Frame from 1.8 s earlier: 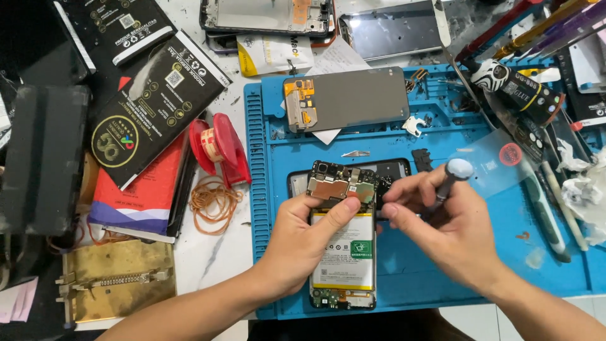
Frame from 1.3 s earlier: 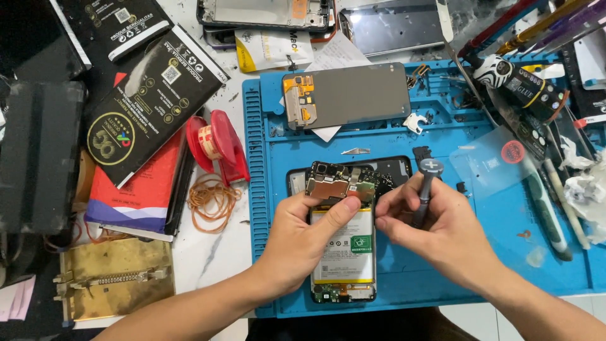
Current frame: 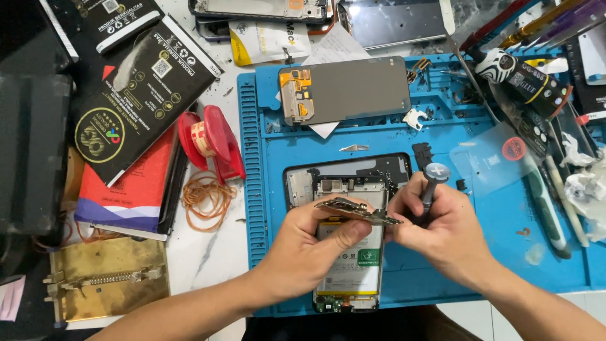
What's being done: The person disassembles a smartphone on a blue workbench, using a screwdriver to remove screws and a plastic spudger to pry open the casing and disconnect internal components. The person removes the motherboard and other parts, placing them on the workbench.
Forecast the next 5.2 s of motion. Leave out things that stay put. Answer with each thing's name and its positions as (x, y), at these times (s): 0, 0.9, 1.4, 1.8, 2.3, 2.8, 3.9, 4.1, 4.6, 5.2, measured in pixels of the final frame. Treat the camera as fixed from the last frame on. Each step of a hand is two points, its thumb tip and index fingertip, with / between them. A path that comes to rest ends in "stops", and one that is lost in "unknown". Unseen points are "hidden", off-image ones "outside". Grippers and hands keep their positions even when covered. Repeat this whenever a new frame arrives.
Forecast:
opened phone frame with battery: (348, 246) (349, 248) (352, 248) (354, 252) (363, 256) (368, 255) stops
motherboard with copper shielding: (356, 211) (357, 194) (360, 188) (374, 195) (510, 158) (510, 158) (515, 154) stops
grey-blue precision screwdriver: (428, 196) (465, 171) (465, 174) (478, 180) stops
left hand: (367, 226)/(377, 215) (363, 211)/(369, 206) (361, 206)/(364, 202) (370, 217)/(377, 213) (388, 242)/(395, 189) (389, 245)/(393, 184) stops
right hand: (392, 223)/(422, 216) (443, 178)/(437, 159) (453, 184)/(461, 160) (429, 227)/(427, 195) (518, 183)/(513, 157) (516, 174)/(524, 157) (507, 168)/(511, 174) (589, 174)/(571, 201) (485, 202)/(477, 177) (501, 182)/(487, 163)

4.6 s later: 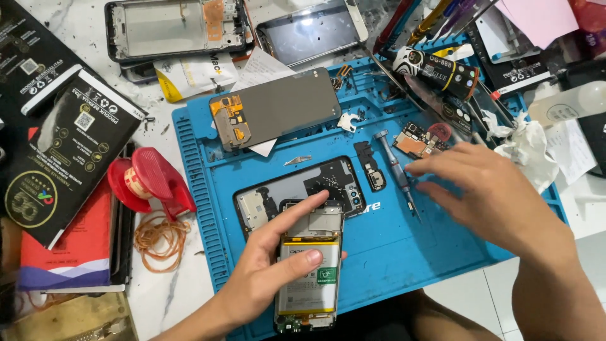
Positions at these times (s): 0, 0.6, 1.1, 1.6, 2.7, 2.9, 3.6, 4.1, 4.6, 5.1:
right hand: (422, 189)/(408, 167) (426, 169)/(410, 154) (442, 159)/(421, 145) (440, 150)/(457, 125) (450, 149)/(460, 127) (453, 150)/(461, 127) (459, 147)/(467, 128) (447, 143)/(452, 134) (457, 142)/(486, 137) (450, 69)/(455, 24)

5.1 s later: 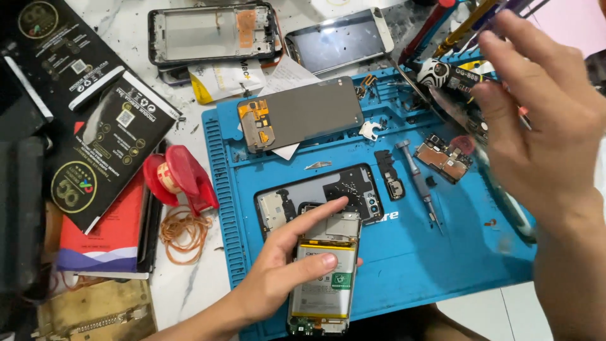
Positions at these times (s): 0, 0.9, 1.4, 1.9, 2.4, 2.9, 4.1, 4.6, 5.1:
opened phone frame with battery: (325, 271) (317, 258) (320, 261) (319, 258) (320, 262) (320, 262) (321, 263) (324, 264) (328, 262)
white-handled pry tool: (524, 184) (524, 184) (524, 184) (524, 184) (524, 184) (524, 184) (524, 184) (531, 184) (543, 181)
left hand: (332, 257)/(346, 199) (321, 246)/(302, 172) (326, 252)/(323, 183) (323, 245)/(320, 184) (324, 248)/(323, 187) (331, 242)/(329, 201) (333, 243)/(327, 211) (335, 244)/(327, 210) (332, 235)/(308, 177)
right hand: (479, 83)/(487, 40) (364, 226)/(347, 206) (367, 230)/(363, 211) (374, 225)/(370, 216) (410, 187)/(410, 177) (464, 151)/(463, 141) (536, 164)/(532, 156) (518, 175)/(515, 158) (533, 190)/(528, 172)

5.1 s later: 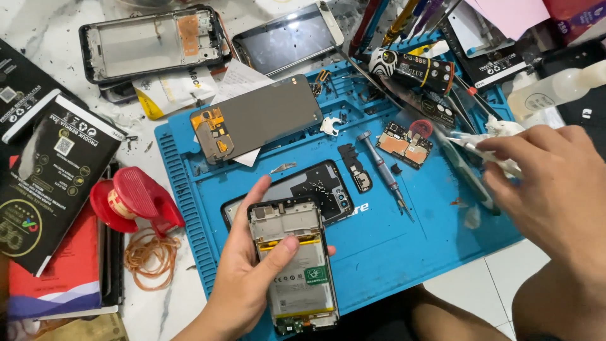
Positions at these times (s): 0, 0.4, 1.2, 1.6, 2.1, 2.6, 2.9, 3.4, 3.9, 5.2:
opened phone frame with battery: (294, 266) (297, 270) (284, 265) (281, 263) (282, 270) (279, 277) (279, 278) (284, 278) stops
white-handled pry tool: (492, 157) (462, 203) (347, 261) (340, 264) (370, 235) (430, 238) (408, 268) (401, 256) (401, 259) (408, 248)
left hand: (294, 239)/(268, 182) (297, 246)/(299, 205) (303, 262)/(306, 242) (294, 253)/(299, 241) (296, 262)/(299, 217) (278, 253)/(252, 179) (284, 257)/(273, 188) (290, 259)/(288, 201) (291, 258)/(288, 206) (293, 255)/(288, 213)
right hand: (489, 165)/(483, 148) (455, 211)/(439, 189) (325, 271)/(313, 245) (315, 266)/(316, 247) (379, 233)/(362, 223) (407, 237)/(386, 228) (371, 262)/(360, 260) (351, 260)/(355, 266) (350, 263)/(349, 263) (354, 254)/(354, 257)

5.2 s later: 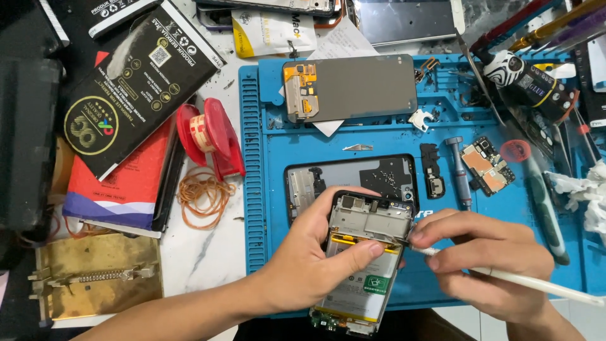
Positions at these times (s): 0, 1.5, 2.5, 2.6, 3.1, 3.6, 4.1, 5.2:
left hand: (379, 245)/(377, 200) (381, 251)/(380, 204) (382, 252)/(382, 206) (382, 252)/(382, 207) (383, 252)/(381, 205) (381, 260)/(380, 204) stops
right hand: (430, 261)/(431, 265) (434, 266)/(434, 272) (432, 269)/(435, 275) (431, 270)/(433, 278) (431, 268)/(431, 272) (430, 268)/(430, 273) (428, 268)/(429, 274) (426, 265)/(425, 272)

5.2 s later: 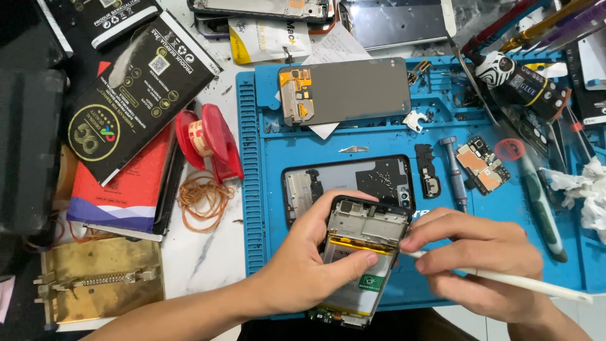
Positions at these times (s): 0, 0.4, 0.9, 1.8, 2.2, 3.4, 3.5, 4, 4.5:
white-handled pry tool: (497, 276) (492, 275) (489, 271) (498, 279) (497, 276) (490, 277) (491, 277) (488, 286) (488, 268)
left hand: (375, 255)/(373, 205) (375, 257)/(373, 204) (376, 256)/(374, 203) (374, 257)/(375, 205) (375, 255)/(374, 204) (376, 257)/(377, 197) (376, 257)/(378, 196) (373, 259)/(374, 180) (371, 248)/(372, 163)
right hand: (420, 262)/(419, 269) (417, 262)/(418, 270) (417, 259)/(416, 267) (418, 268)/(417, 275) (422, 262)/(421, 269) (414, 263)/(414, 271) (416, 264)/(415, 268) (414, 270)/(411, 273) (410, 253)/(409, 255)

